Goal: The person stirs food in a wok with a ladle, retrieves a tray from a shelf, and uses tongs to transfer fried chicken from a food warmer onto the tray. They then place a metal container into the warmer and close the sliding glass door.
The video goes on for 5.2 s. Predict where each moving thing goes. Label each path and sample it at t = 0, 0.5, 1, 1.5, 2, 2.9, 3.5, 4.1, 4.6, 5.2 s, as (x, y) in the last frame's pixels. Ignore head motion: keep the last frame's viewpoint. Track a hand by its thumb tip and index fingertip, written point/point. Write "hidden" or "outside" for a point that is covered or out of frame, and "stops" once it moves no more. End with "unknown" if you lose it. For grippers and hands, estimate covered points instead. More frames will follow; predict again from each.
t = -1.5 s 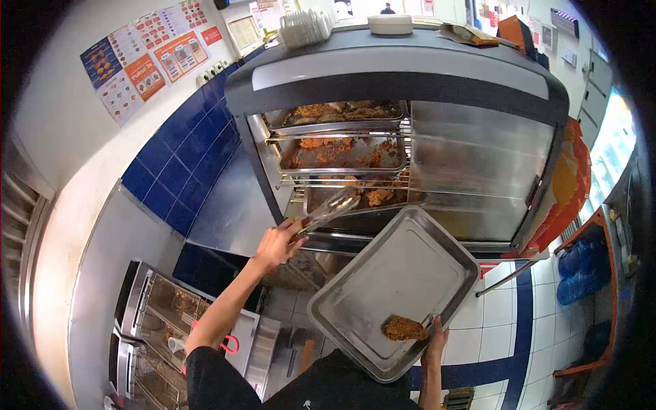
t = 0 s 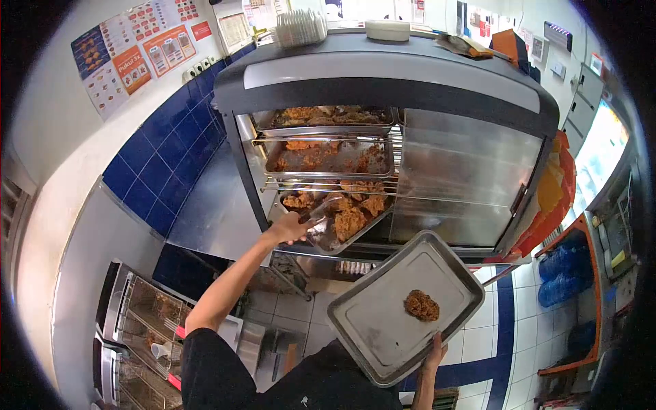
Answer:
metal tongs with red grip: (319, 210) (313, 217) (330, 270) (326, 224) (326, 231) (321, 210) (332, 207) (313, 215) (333, 226) (329, 211)
clean rectangular steel tray: (406, 307) (403, 307) (393, 305) (401, 311) (401, 305) (399, 304) (402, 305) (403, 308) stops
dark oblong fried chicken piece: (421, 305) (419, 305) (415, 311) (421, 318) (421, 312) (435, 314) stops
round fried chicken piece: (350, 222) (343, 216) (385, 348) (389, 360) (389, 356) (388, 354) (390, 354) (395, 359) stops
chunky fried chicken piece: hidden hidden (352, 221) (358, 220) (365, 224) (375, 323) (377, 325) (379, 329) stops
left hand: (317, 221)/(304, 229) (303, 229)/(306, 226) (306, 283)/(301, 275) (311, 226)/(301, 238) (305, 243)/(310, 241) (326, 209)/(323, 222) (332, 220)/(320, 226) (325, 236)/(317, 236) (334, 236)/(337, 247) (341, 219)/(336, 224)

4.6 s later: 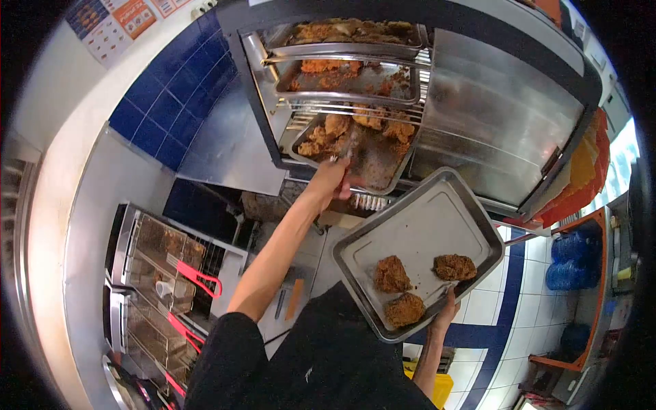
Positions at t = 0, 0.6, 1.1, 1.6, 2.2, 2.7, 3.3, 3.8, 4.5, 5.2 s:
metal tongs with red grip: (347, 150) (345, 134) (350, 118) (339, 130) (374, 269) (319, 174) (311, 133) (268, 175) (291, 149) (297, 137)
clean rectangular steel tray: (418, 254) (414, 255) (414, 252) (417, 248) (401, 242) (413, 257) (429, 269) (440, 269) (433, 265) (449, 272)
crumb-covered steel tray of fried chicken: (355, 152) (355, 152) (355, 152) (355, 152) (355, 152) (355, 152) (349, 136) (327, 157) (336, 140) (333, 113)
dark oblong fried chicken piece: (454, 268) (453, 266) (452, 264) (451, 264) (446, 264) (460, 276) (468, 293) (474, 293) (469, 292) (477, 305)
round fried chicken piece: (404, 310) (405, 311) (402, 310) (400, 307) (387, 303) (399, 311) (406, 317) (416, 316) (407, 314) (417, 317)
chunky fried chicken piece: (392, 275) (390, 277) (388, 275) (389, 271) (371, 263) (390, 276) (404, 280) (417, 280) (406, 277) (420, 281)
triangular fried chicken piece: hidden hidden hidden hidden (409, 243) (426, 262) (438, 272) (447, 272) (440, 271) (453, 279)
left hand: (348, 161)/(351, 173) (358, 144)/(352, 150) (355, 128)/(349, 135) (343, 145)/(337, 140) (352, 282)/(352, 270) (310, 190)/(313, 201) (338, 157)/(327, 153) (301, 194)/(287, 189) (313, 167)/(301, 162) (325, 139)/(310, 140)
right hand: (451, 287)/(452, 287) (451, 287)/(451, 284) (449, 286)/(454, 284) (450, 287)/(452, 284) (440, 282)/(438, 277) (448, 293)/(446, 289) (454, 307)/(452, 301) (462, 307)/(455, 298) (456, 307)/(454, 298) (462, 315)/(457, 311)

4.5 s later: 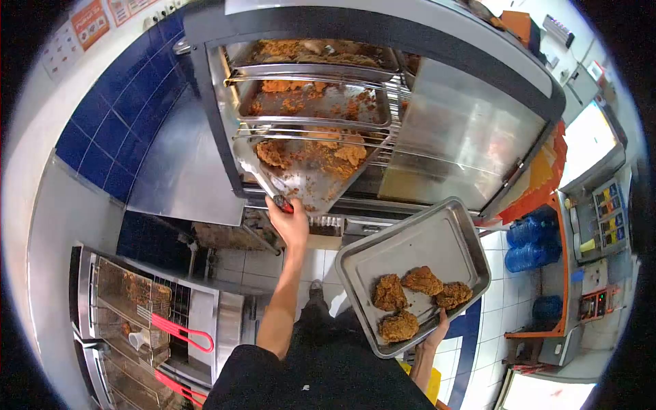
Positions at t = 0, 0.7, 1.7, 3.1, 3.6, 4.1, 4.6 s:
metal tongs with red grip: (263, 179) (268, 165) (294, 191) hidden hidden hidden hidden
clean rectangular steel tray: (413, 277) (426, 279) (424, 266) (428, 310) (458, 314) (478, 299) (485, 293)
crumb-covered steel tray of fried chicken: (311, 167) (306, 139) hidden (352, 220) hidden hidden hidden
dark oblong fried chicken piece: (452, 295) (458, 304) (455, 298) (462, 329) (470, 345) (489, 331) (494, 325)
round fried chicken piece: (398, 326) (404, 325) (407, 313) (409, 357) (420, 348) (445, 329) (451, 316)
chunky fried chicken piece: (388, 292) (399, 292) (405, 277) (401, 326) (429, 318) (455, 299) (463, 286)
triangular fried chicken piece: (421, 281) (431, 285) (433, 273) (434, 315) (455, 321) (478, 305) (485, 297)
sliding glass door with handle: (461, 138) (461, 138) (461, 138) (461, 138) (432, 135) (396, 131) (285, 107)
left hand: (290, 199)/(275, 193) (298, 167)/(281, 167) (313, 234)/(306, 221) (132, 355)/(124, 334) (496, 207)/(504, 203) (477, 180)/(475, 171) (405, 152)/(397, 141)
right hand: (443, 310)/(439, 303) (446, 315)/(440, 312) (454, 299)/(450, 292) (452, 342)/(448, 336) (463, 352)/(456, 358) (481, 338)/(473, 342) (485, 330)/(479, 324)

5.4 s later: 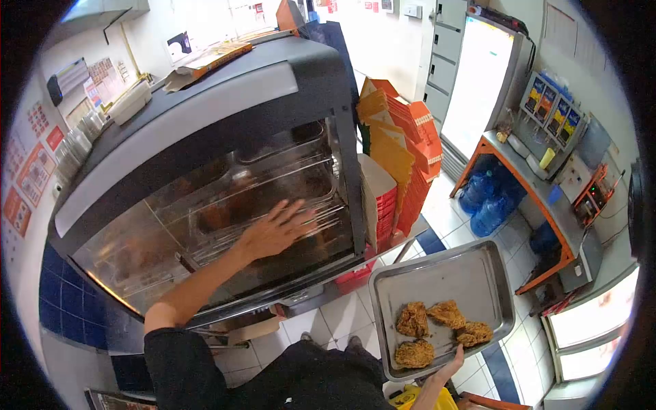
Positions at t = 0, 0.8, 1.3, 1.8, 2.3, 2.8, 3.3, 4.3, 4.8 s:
clean rectangular steel tray: (442, 309) (380, 311) (370, 314) (392, 315) (411, 294) (421, 289) (424, 297) (415, 289) (414, 288)
dark oblong fried chicken piece: (473, 334) (410, 351) (389, 350) (416, 348) (439, 322) (445, 314) (443, 324) (437, 314) (438, 313)
round fried chicken piece: (414, 354) (338, 349) (331, 336) (356, 342) (380, 330) (387, 324) (384, 324) (379, 321) (380, 320)
chunky fried chicken piece: (413, 320) (341, 311) (330, 301) (351, 309) (369, 298) (378, 292) (380, 291) (372, 290) (372, 289)
triangular fried chicken piece: (446, 314) (381, 317) (363, 315) (384, 318) (401, 300) (410, 293) (410, 297) (402, 292) (403, 291)
second sliding glass door: (264, 215) (151, 260) stops
left hand: (297, 235)/(316, 224) (226, 274)/(224, 261) (253, 258)/(253, 252) (226, 239)/(223, 237) (205, 258)/(201, 260) (259, 232)/(261, 231) (253, 213)/(253, 212) (276, 240)/(275, 247) (280, 250)/(277, 256)
right hand: (462, 346)/(458, 343) (384, 356)/(397, 349) (378, 360)/(378, 353) (405, 355)/(403, 348) (430, 332)/(430, 327) (435, 327)/(436, 322) (432, 333)/(435, 329) (426, 325)/(430, 321) (428, 322)/(431, 319)

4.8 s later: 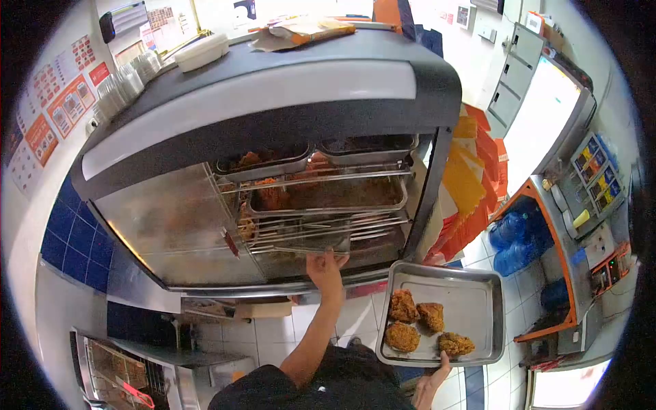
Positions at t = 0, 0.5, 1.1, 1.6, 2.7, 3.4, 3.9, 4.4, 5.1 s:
clean rectangular steel tray: (441, 315) (442, 315) (442, 315) (441, 319) (436, 318) (436, 312) (432, 317) (389, 322) (355, 280)
dark oblong fried chicken piece: (455, 344) (457, 343) (458, 342) (456, 344) (454, 344) (457, 338) (453, 341) (400, 351) (346, 298)
round fried chicken piece: (401, 337) (403, 340) (402, 340) (399, 345) (398, 344) (402, 342) (396, 348) (332, 338) (305, 255)
chunky fried chicken piece: (402, 305) (402, 309) (401, 311) (398, 315) (395, 313) (395, 311) (389, 318) (335, 305) (324, 241)
triangular fried chicken piece: (430, 316) (431, 317) (429, 317) (426, 319) (425, 320) (428, 315) (419, 320) (369, 317) (344, 259)
square steel container with lid: (316, 234) (314, 242) (307, 275) (327, 273) (330, 263) (146, 161) (157, 71) stops
left hand: (328, 248)/(324, 253) (311, 264)/(311, 266) (293, 297)/(291, 294) (307, 294)/(305, 288) (307, 274)/(302, 271) (64, 188)/(79, 181) (117, 65)/(119, 72) (162, 242)/(177, 252) (307, 278)/(313, 283)
right hand: (444, 351)/(446, 348) (446, 351)/(448, 348) (448, 351)/(450, 348) (446, 354)/(451, 349) (443, 354)/(446, 349) (447, 349)/(448, 344) (442, 352)/(441, 348) (383, 361)/(393, 354) (328, 314)/(344, 308)

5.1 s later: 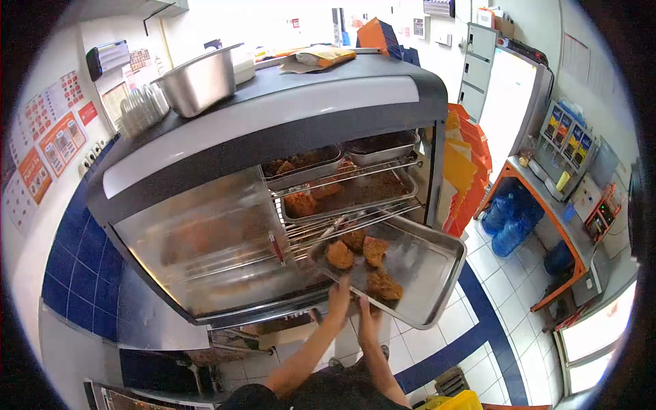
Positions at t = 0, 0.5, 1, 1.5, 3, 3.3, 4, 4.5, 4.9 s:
clean rectangular steel tray: (390, 266) (362, 250) (369, 227) (358, 205) hidden hidden hidden hidden hidden
dark oblong fried chicken piece: (384, 286) (341, 253) (361, 219) hidden hidden hidden hidden hidden hidden
square steel container with lid: (199, 82) (199, 82) (199, 82) (199, 82) (398, 219) (390, 206) (391, 194) (382, 211) (343, 216)
left hand: (345, 276)/(347, 284) (327, 259)/(319, 262) (362, 243)/(357, 240) (154, 90)/(151, 91) (365, 213)/(364, 222) (360, 202)/(359, 211) (359, 189)/(356, 196) (359, 207)/(354, 205) (328, 205)/(322, 201)
right hand: (375, 300)/(385, 296) (390, 281)/(404, 265) (402, 233)/(400, 232) (372, 174)/(370, 185) (441, 221)/(437, 225) (432, 199)/(433, 205) (429, 180)/(431, 186) (434, 207)/(424, 216) (403, 190)/(389, 201)

